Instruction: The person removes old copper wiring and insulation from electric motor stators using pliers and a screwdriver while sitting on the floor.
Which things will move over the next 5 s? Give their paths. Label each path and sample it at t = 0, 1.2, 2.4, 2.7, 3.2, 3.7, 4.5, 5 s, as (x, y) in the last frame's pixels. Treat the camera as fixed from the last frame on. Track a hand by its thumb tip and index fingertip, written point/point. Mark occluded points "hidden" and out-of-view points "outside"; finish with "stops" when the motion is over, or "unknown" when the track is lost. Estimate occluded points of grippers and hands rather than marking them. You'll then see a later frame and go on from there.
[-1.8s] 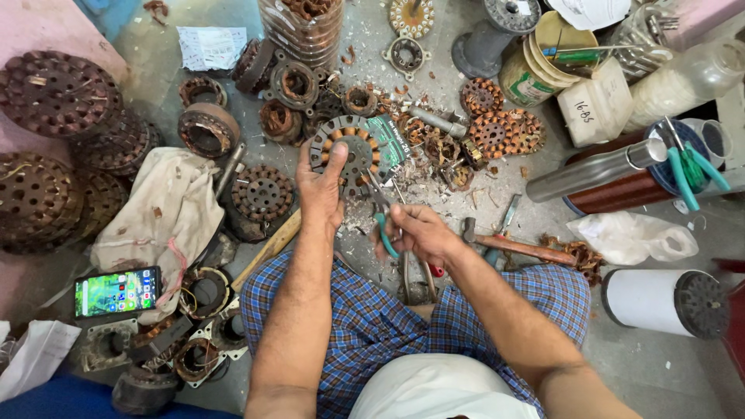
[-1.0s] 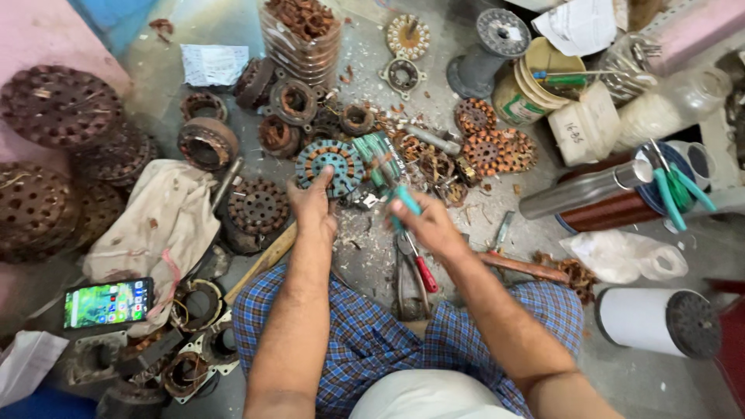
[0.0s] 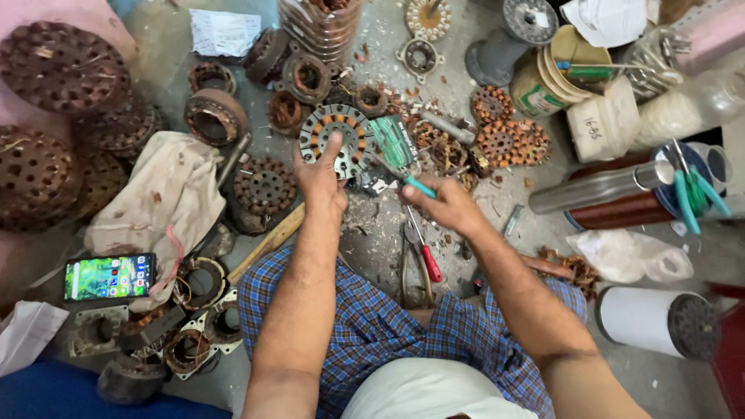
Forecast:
round slotted metal stator: (336, 140) (361, 147) (340, 140) (345, 141) (361, 149) (326, 141) (330, 130) (342, 133)
teal-handled pliers: (406, 179) (370, 213) (399, 186) (386, 186) (389, 199) (405, 128) (392, 180) (397, 188)
left hand: (341, 139)/(302, 135) (364, 149)/(337, 139) (342, 139)/(302, 139) (344, 139)/(315, 128) (361, 147)/(338, 131) (325, 141)/(295, 144) (332, 133)/(309, 133) (348, 137)/(323, 128)
right hand: (406, 189)/(409, 200) (375, 229)/(390, 216) (398, 199)/(404, 211) (384, 200)/(390, 215) (382, 205)/(383, 226) (401, 136)/(402, 132) (392, 193)/(397, 203) (393, 191)/(396, 209)

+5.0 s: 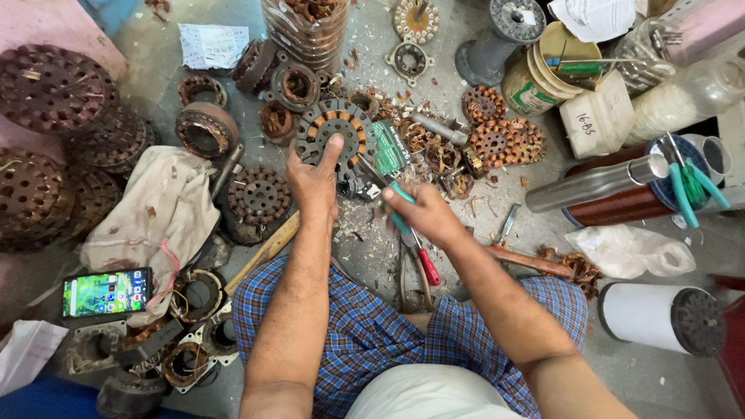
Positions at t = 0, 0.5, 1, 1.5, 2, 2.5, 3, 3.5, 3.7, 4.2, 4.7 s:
round slotted metal stator: (334, 136) (361, 154) (363, 151) (321, 143) (317, 131) (339, 139) (351, 145) (338, 140) (331, 153) (321, 136) (336, 142)
teal-handled pliers: (391, 190) (387, 210) (369, 210) (383, 31) (387, 147) (390, 184) (384, 195) (411, 179) (407, 115) (380, 86) (388, 182)
left hand: (340, 140)/(315, 132) (354, 150)/(347, 139) (368, 159)/(348, 151) (329, 146)/(295, 137) (320, 134)/(292, 136) (344, 142)/(327, 131) (357, 149)/(328, 144) (335, 143)/(322, 143) (324, 146)/(307, 137) (323, 129)/(296, 127) (337, 135)/(313, 126)
right hand: (387, 193)/(392, 211) (401, 197)/(395, 235) (377, 228)/(386, 217) (391, 60)/(388, 48) (380, 158)/(386, 167) (385, 196)/(391, 214) (380, 202)/(392, 209) (402, 193)/(408, 203) (399, 126)/(403, 121) (374, 105)/(379, 113) (385, 196)/(396, 208)

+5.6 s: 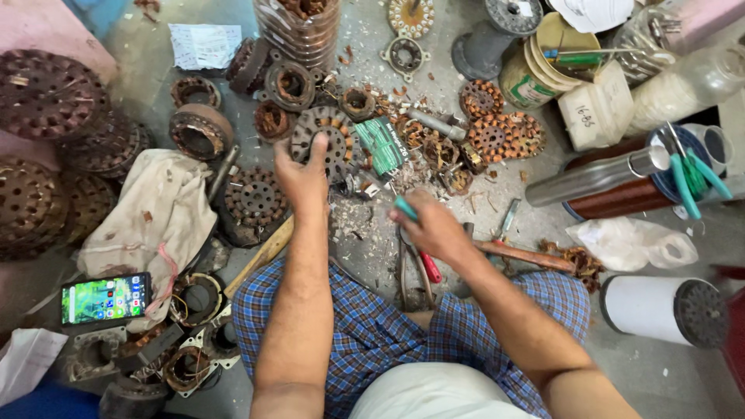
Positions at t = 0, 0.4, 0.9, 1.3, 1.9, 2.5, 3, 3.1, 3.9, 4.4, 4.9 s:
round slotted metal stator: (326, 141) (318, 139) (323, 138) (334, 140) (347, 136) (320, 137) (322, 137) (324, 137) (368, 150) (368, 157) (354, 162)
teal-handled pliers: (402, 205) outside (393, 178) (383, 182) (372, 203) (361, 7) (391, 181) (391, 182) (398, 208) (384, 236) (353, 11)
left hand: (325, 135)/(305, 135) (317, 137)/(294, 135) (326, 134)/(301, 125) (338, 139)/(319, 129) (349, 144)/(334, 144) (322, 139)/(293, 145) (325, 131)/(301, 120) (326, 132)/(304, 124) (366, 147)/(359, 135) (376, 155)/(349, 144) (354, 161)/(343, 155)
right hand: (389, 208)/(398, 212) (379, 27)/(377, 17) (390, 190)/(394, 199) (381, 194)/(390, 209) (377, 217)/(393, 206) (367, 30)/(378, 23) (392, 196)/(399, 205) (390, 197)/(400, 208) (404, 200)/(399, 227) (388, 245)/(400, 237) (364, 48)/(368, 31)

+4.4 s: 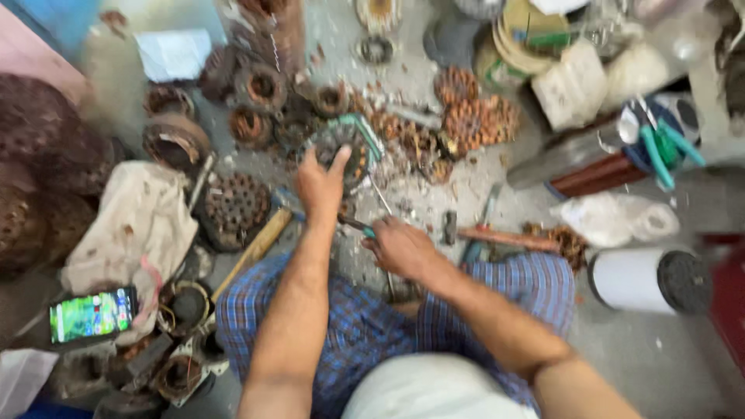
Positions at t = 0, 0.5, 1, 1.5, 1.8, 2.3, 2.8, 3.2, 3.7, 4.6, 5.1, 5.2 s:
round slotted metal stator: (343, 152) (330, 158) (341, 169) (349, 191) (346, 195) (359, 186) (377, 196) (366, 197) (363, 188) stops
teal-handled pliers: (364, 229) (314, 7) (405, 216) (407, 239) (403, 242) (397, 244) (398, 246) (401, 249) (402, 241) (404, 225) (390, 226) (391, 224)
left hand: (351, 150)/(323, 141) (330, 158)/(319, 152) (345, 166)/(328, 153) (361, 194)/(327, 184) (353, 197)/(314, 197) (365, 190)/(346, 178) (377, 198)/(367, 190) (372, 199)/(352, 193) (364, 190)/(339, 187) (364, 184)/(345, 174) (364, 183)/(343, 181) (361, 183)/(342, 180)
right hand: (368, 238)/(381, 230) (328, 43)/(331, 26) (399, 223)/(403, 227) (403, 250)/(411, 258) (398, 254)/(410, 265) (400, 237)/(404, 261) (409, 237)/(403, 268) (397, 263)/(404, 262) (356, 54)/(350, 43) (400, 232)/(403, 251) (393, 236)/(403, 241) (391, 235)/(402, 237)

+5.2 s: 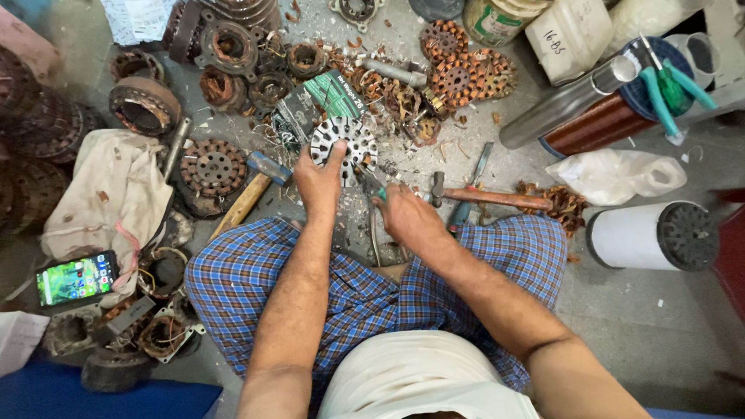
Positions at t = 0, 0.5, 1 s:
round slotted metal stator: (343, 149) (332, 147) (324, 150)
teal-handled pliers: (376, 187) (402, 179) outside
left hand: (341, 144)/(323, 143) (333, 142)/(312, 140) (328, 140)/(297, 147)
right hand: (376, 199)/(389, 201) (391, 192)/(400, 204) (315, 3)/outside

